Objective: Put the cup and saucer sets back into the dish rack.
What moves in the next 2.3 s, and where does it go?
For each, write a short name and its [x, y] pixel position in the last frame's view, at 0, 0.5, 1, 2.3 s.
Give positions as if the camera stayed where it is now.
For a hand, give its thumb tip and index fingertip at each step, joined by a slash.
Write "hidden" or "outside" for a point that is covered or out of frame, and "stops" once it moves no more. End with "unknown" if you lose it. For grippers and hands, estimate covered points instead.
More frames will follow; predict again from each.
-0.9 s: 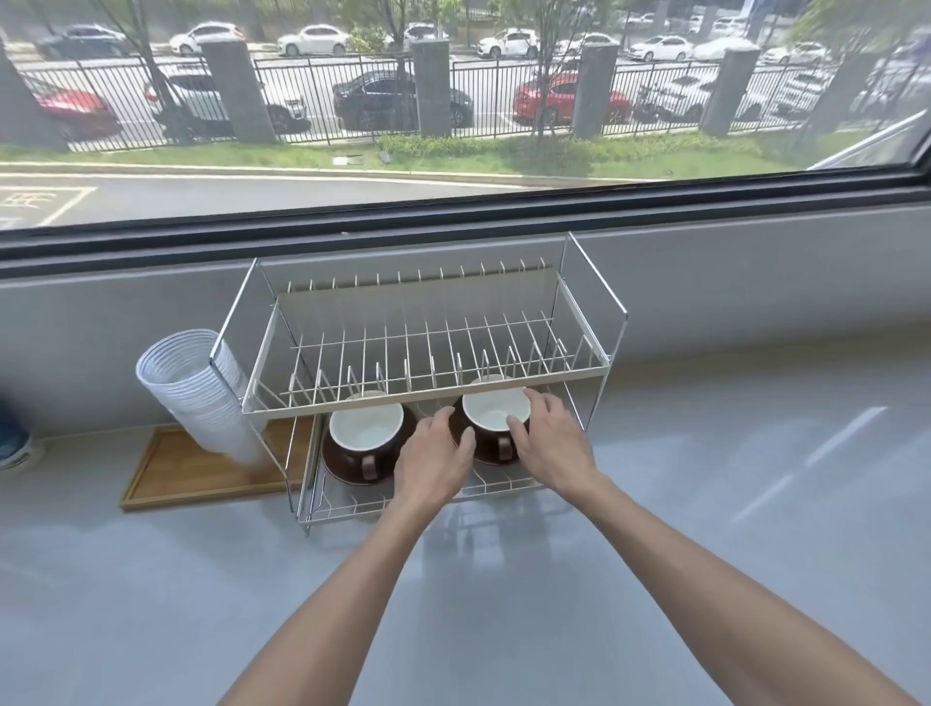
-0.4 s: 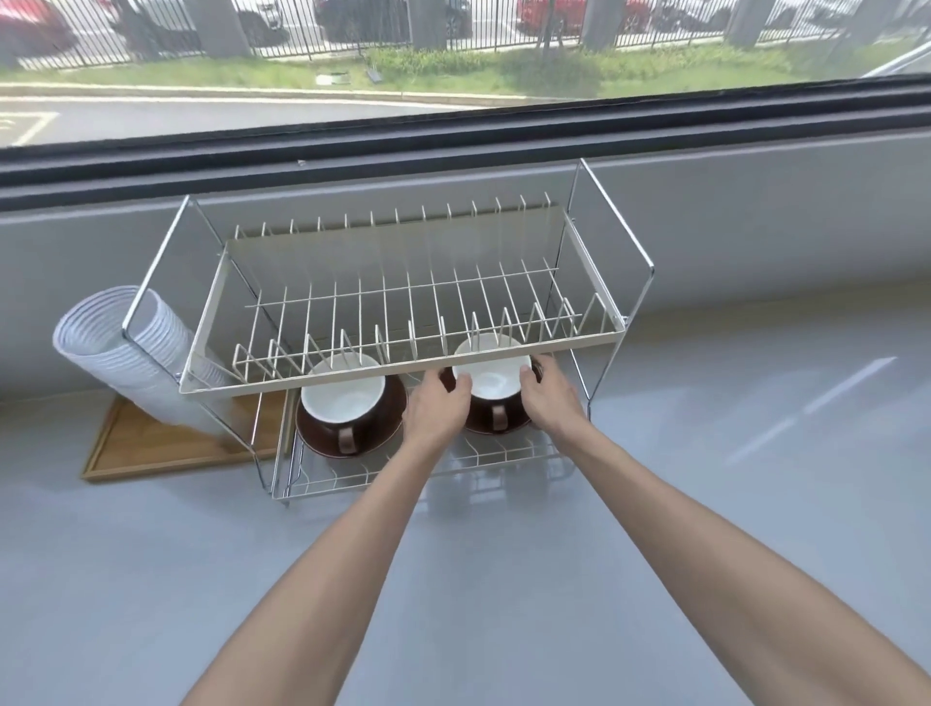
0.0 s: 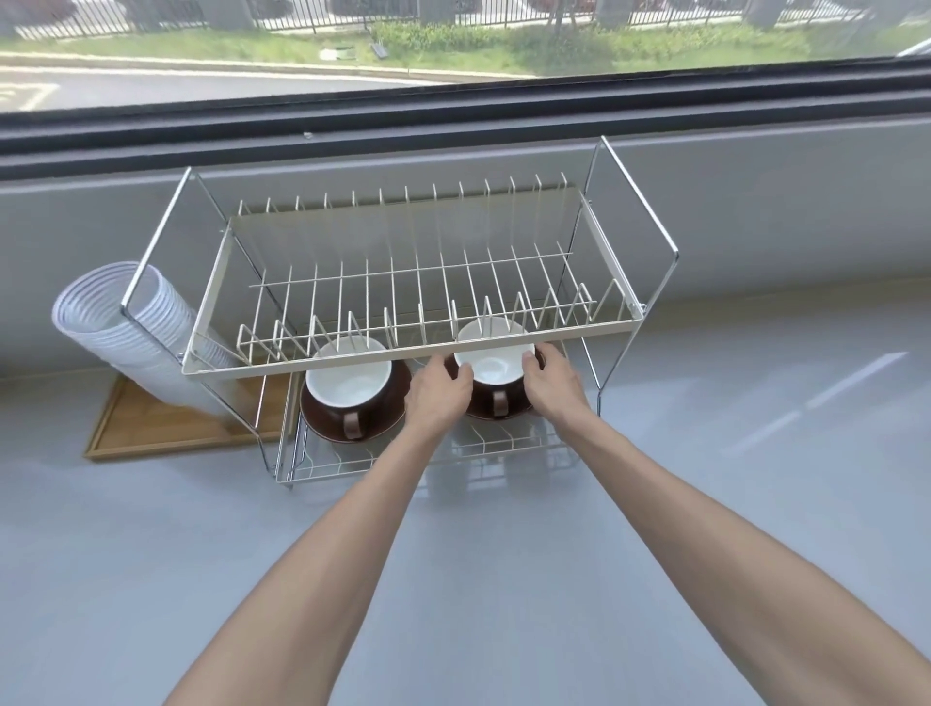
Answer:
left hand: [466, 362]/[450, 358] [443, 375]/[439, 363] [337, 397]/[324, 362] [332, 387]/[324, 370]
right hand: [532, 352]/[528, 351] [490, 352]/[504, 363] [387, 392]/[391, 355] [387, 373]/[405, 367]

